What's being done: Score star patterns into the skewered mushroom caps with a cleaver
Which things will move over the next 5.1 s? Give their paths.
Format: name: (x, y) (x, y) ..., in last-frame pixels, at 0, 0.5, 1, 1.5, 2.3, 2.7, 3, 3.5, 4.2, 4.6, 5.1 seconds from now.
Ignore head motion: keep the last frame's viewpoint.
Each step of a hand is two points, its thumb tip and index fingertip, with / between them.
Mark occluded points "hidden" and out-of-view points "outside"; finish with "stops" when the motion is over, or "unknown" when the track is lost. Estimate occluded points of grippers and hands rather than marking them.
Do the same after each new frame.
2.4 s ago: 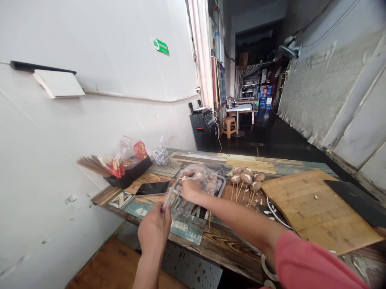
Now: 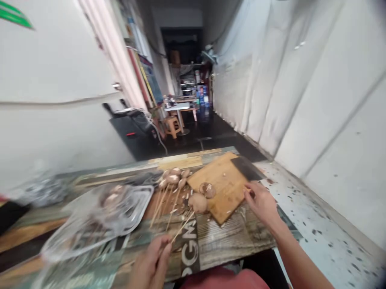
cleaver with dark blade and wooden handle: (247, 169) (247, 171) (271, 162) (246, 188) (251, 207) (249, 206) (247, 205) (253, 196) (241, 203) (242, 204) (243, 209)
bamboo skewer with two brown mushrooms: (201, 199) (218, 185) (220, 183) (224, 188) (223, 185) stops
left hand: (171, 245)/(173, 242) (210, 222)/(208, 226) (222, 181)/(220, 175) (219, 184)/(220, 180) (221, 196)/(223, 188) (221, 196)/(223, 189) (221, 196)/(223, 189) (223, 197)/(224, 189) (224, 199)/(228, 195) (224, 200)/(229, 191) (221, 200)/(227, 189)
right hand: (247, 191)/(244, 187) (258, 194)/(256, 183) (266, 188)/(263, 205) (257, 193)/(260, 199) (265, 213)/(273, 228) (261, 210)/(267, 222) (259, 209)/(263, 218) (264, 210)/(273, 223) (284, 237)/(265, 218) (284, 239)/(266, 217) (282, 244)/(263, 220)

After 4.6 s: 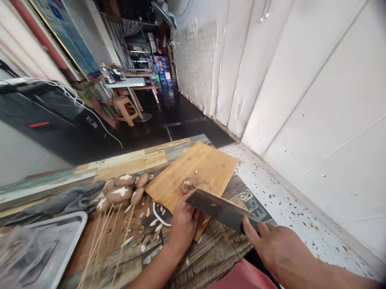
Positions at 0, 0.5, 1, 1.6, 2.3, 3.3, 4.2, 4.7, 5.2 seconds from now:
cleaver with dark blade and wooden handle: (218, 210) (220, 215) (219, 214) (228, 200) (232, 204) (226, 200) (232, 221) (222, 190) (217, 191)
left hand: (196, 206)/(201, 193) (193, 207)/(199, 192) (195, 207)/(198, 193) (199, 201)/(198, 195) (197, 200)/(197, 189) (196, 200)/(197, 189) (191, 201)/(192, 198) (177, 190)/(180, 188) (190, 184)/(192, 174)
right hand: (264, 239)/(245, 220) (262, 244)/(243, 224) (260, 240)/(240, 221) (249, 211)/(254, 222) (250, 214)/(252, 221) (243, 207)/(241, 207) (253, 224)/(252, 223) (237, 197)/(236, 196) (231, 197)/(229, 194)

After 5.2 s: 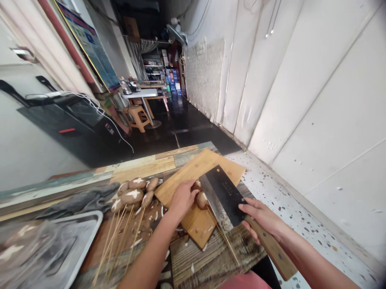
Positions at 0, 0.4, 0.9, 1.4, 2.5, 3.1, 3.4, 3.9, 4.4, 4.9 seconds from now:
cleaver with dark blade and wooden handle: (223, 198) (224, 199) (217, 190) (218, 190) (214, 203) (210, 191) (240, 196) (255, 206) (257, 210) (257, 212)
bamboo skewer with two brown mushrooms: (200, 195) (200, 195) (201, 196) (202, 197) (211, 191) (209, 199) (210, 196) (211, 195) (211, 195) (214, 198)
left hand: (197, 190)/(199, 180) (196, 189)/(198, 181) (196, 190)/(198, 182) (198, 191)/(200, 183) (201, 198)/(205, 192) (204, 195)/(203, 192) (200, 184)/(199, 180) (179, 200)/(172, 210) (183, 201)/(174, 209) (211, 206)/(220, 189)
right hand: (238, 205)/(236, 203) (238, 204)/(239, 200) (233, 194)/(231, 194) (236, 193)/(236, 195) (255, 234)/(239, 220) (254, 228)/(242, 222) (263, 215)/(275, 234) (271, 225)/(282, 249) (271, 233)/(281, 252) (272, 233)/(281, 255)

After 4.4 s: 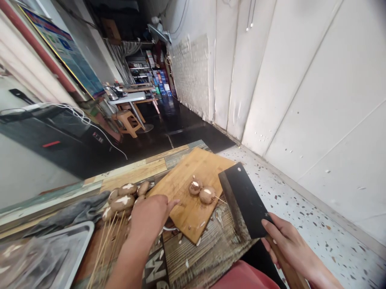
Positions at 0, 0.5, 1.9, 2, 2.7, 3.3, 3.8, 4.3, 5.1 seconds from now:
cleaver with dark blade and wooden handle: (244, 201) (244, 202) (226, 195) (228, 195) (214, 210) (211, 208) (218, 195) (233, 199) (231, 202)
left hand: (173, 200)/(165, 209) (202, 203)/(211, 185) (203, 196)/(203, 187) (203, 196)/(203, 187) (203, 201)/(203, 194) (202, 200)/(205, 196) (205, 196)/(201, 188) (204, 196)/(203, 187) (204, 196)/(204, 187)
right hand: (257, 220)/(267, 236) (257, 219)/(267, 239) (244, 200)/(245, 203) (246, 199)/(247, 205) (252, 243)/(236, 222) (244, 238)/(229, 219) (245, 220)/(243, 228) (250, 206)/(256, 213) (248, 206)/(252, 212)

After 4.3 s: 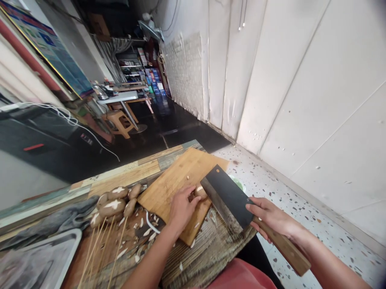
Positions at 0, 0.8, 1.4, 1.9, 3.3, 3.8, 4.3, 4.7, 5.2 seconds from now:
cleaver with dark blade and wooden handle: (227, 199) (225, 201) (222, 198) hidden (234, 204) (235, 205) (223, 207) (216, 207) (214, 209)
bamboo skewer with two brown mushrooms: (199, 193) (198, 194) (198, 192) (201, 194) (200, 196) (194, 197) (194, 197) (188, 196) (188, 199)
left hand: (199, 196)/(197, 187) (199, 196)/(199, 188) (198, 196)/(199, 187) (201, 192)/(204, 187) (203, 191)/(201, 193) (195, 180)/(195, 183) (148, 225)/(147, 229) (190, 202)/(187, 189) (189, 204)/(186, 194)
right hand: (243, 205)/(250, 212) (241, 205)/(246, 210) (239, 200)/(240, 198) unknown

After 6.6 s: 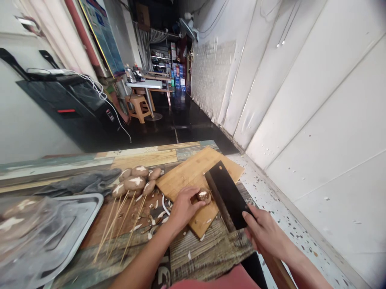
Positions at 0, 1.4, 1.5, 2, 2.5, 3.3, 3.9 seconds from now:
cleaver with dark blade and wooden handle: (227, 196) (209, 202) (215, 201) (234, 210) (232, 210) (232, 216) (231, 221)
left hand: (203, 202)/(203, 191) (206, 204)/(204, 199) (207, 203)/(204, 196) (207, 203)/(204, 192) (208, 202)/(205, 192) (207, 202)/(204, 188) (198, 193)/(198, 188)
right hand: (242, 211)/(240, 217) (241, 241)/(231, 231) (242, 233)/(237, 234) (251, 221)/(256, 227) (250, 218)/(252, 225) unknown

